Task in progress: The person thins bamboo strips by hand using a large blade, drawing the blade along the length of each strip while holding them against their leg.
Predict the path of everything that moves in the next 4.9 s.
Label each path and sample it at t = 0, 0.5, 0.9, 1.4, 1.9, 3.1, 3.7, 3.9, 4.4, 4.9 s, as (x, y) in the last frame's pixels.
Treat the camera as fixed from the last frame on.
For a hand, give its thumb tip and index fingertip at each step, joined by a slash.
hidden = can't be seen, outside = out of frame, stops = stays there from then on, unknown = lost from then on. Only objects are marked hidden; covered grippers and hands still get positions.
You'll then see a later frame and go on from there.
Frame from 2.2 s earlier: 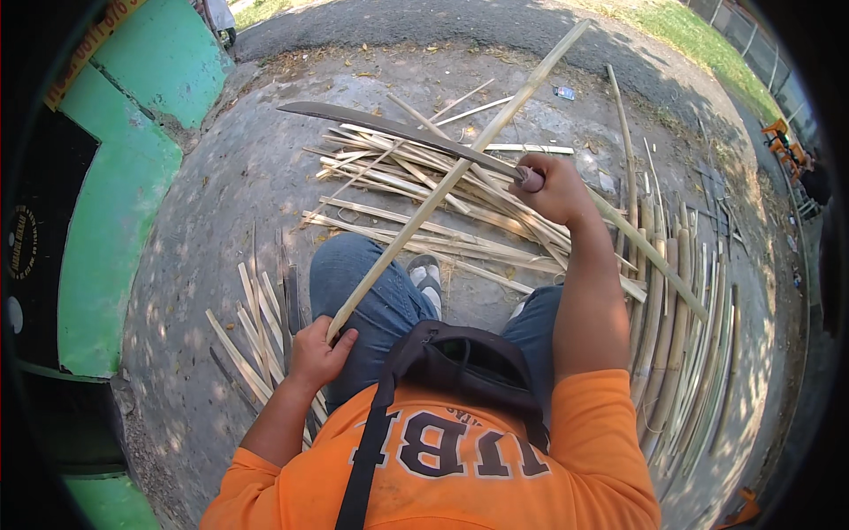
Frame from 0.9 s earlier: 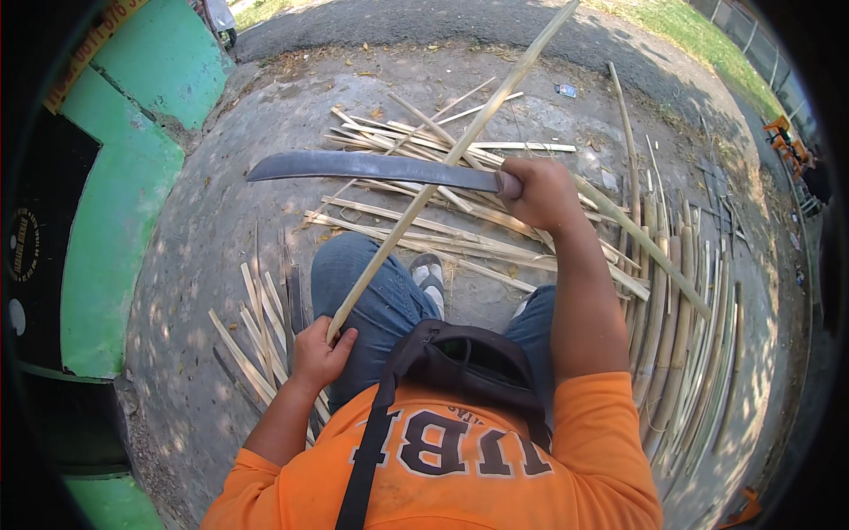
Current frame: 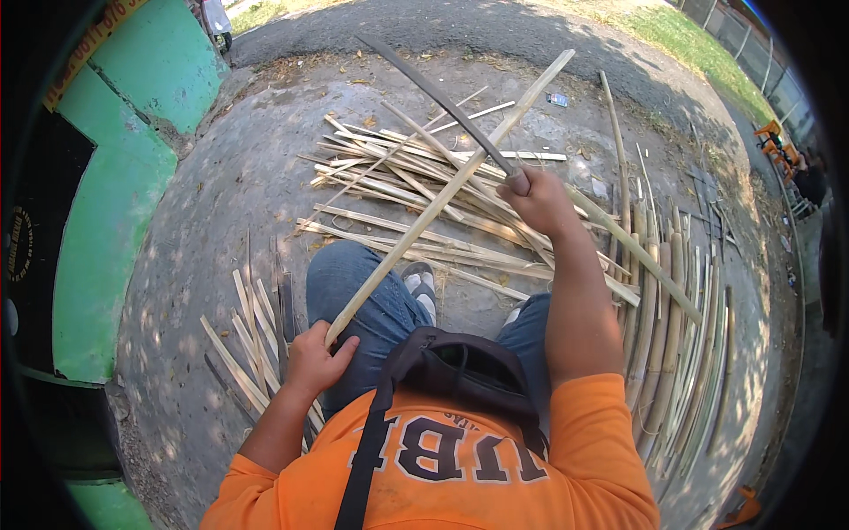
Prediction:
machete with wooden handle: (448, 105) (435, 106) (342, 253) (337, 232) (366, 160) (345, 260) (353, 253) (358, 251) (337, 252) (332, 264)
long bamboo strip: (446, 193) (404, 164) (415, 174) (401, 169) (401, 174) (429, 194) (420, 192) stops
right hand: (503, 189)/(514, 184) (485, 190)/(503, 191) (458, 236)/(460, 227) (458, 230)/(460, 222) (466, 213)/(472, 208) (455, 243)/(459, 235) (465, 232)/(466, 225) (470, 229)/(471, 222) (451, 233)/(452, 228) (442, 241)/(443, 237)

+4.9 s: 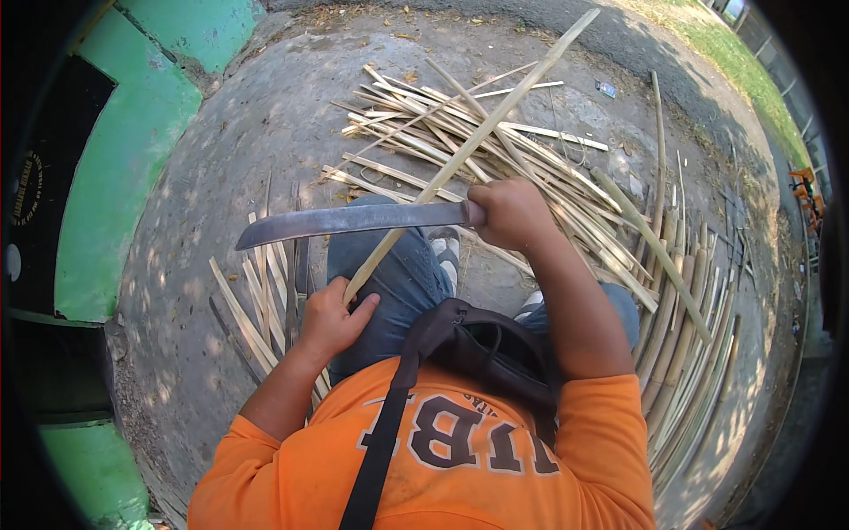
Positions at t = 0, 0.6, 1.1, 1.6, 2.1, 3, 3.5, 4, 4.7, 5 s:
machete with wooden handle: (361, 219) (364, 206) (362, 209) (357, 210) (429, 99) (400, 126) (543, 52) (404, 141) (411, 133) (500, 65)
long bamboo strip: (463, 155) (453, 146) (451, 149) (444, 149) (458, 147) (470, 140) (481, 141) (471, 136) (470, 141) (474, 147)
right hand: (483, 211)/(484, 206) (490, 203)/(493, 198) (491, 202)/(494, 198) (492, 202)/(492, 195) (527, 173)/(532, 170) (524, 170)/(528, 170) (551, 157)/(560, 163) (519, 182)/(525, 177) (517, 185)/(524, 180) (537, 166)/(548, 171)

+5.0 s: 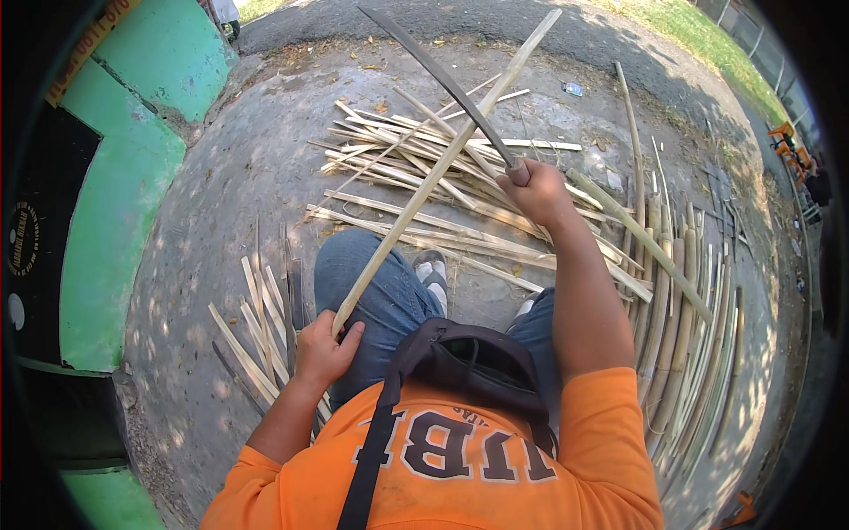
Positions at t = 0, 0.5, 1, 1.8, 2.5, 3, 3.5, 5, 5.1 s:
machete with wooden handle: (451, 86) (398, 139) (347, 242) (385, 159) (383, 151) (609, 117) (601, 131) (372, 169) (377, 170)
long bamboo strip: (439, 170) (438, 173) (425, 164) (432, 161) (433, 161) (472, 177) (481, 185) (385, 123) (394, 130)
left hand: (362, 323)/(341, 329) (362, 323)/(342, 329) (362, 323)/(340, 331) (362, 322)/(339, 329) (362, 322)/(339, 329) (352, 326)/(336, 333) (338, 352)/(315, 328) (354, 237)/(347, 252) (362, 242)/(350, 255)
right hand: (501, 179)/(513, 182) (493, 198)/(500, 192) (465, 223)/(466, 216) (492, 192)/(497, 188) (484, 193)/(490, 188) (572, 122)/(556, 121) (568, 121)/(549, 118) (484, 203)/(492, 191) (482, 208)/(490, 196)

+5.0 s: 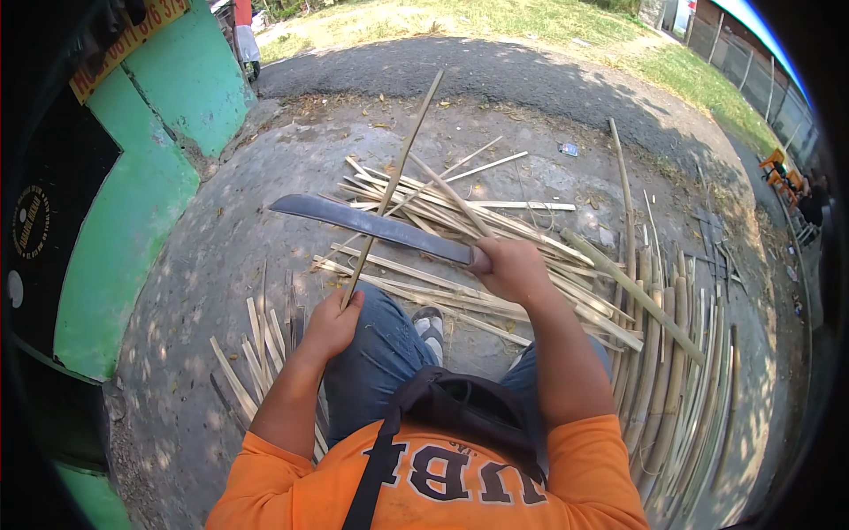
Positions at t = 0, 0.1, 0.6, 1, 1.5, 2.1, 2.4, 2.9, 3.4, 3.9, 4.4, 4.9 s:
machete with wooden handle: (379, 227) (383, 228) (361, 248) (387, 224) (367, 256) (376, 234) (400, 202) (401, 195) (413, 185) (409, 186) (429, 168) (409, 183)
long bamboo strip: (393, 185) (401, 192) (422, 192) (431, 212) (438, 220) stops
left hand: (360, 287)/(352, 301) (367, 292)/(355, 303) (385, 303)/(365, 308) (392, 313)/(372, 315) (385, 316)/(372, 311) (382, 316)/(371, 314) stops
right hand: (478, 261)/(485, 251) (477, 266)/(483, 255) (476, 266)/(477, 265) (479, 267)/(483, 263) (474, 274)/(475, 270) (480, 262)/(478, 260) (482, 254)/(488, 249) (487, 248)/(493, 246) (497, 247)/(496, 243) (492, 246)/(494, 243) (495, 240)/(505, 239) (492, 245)/(497, 244)

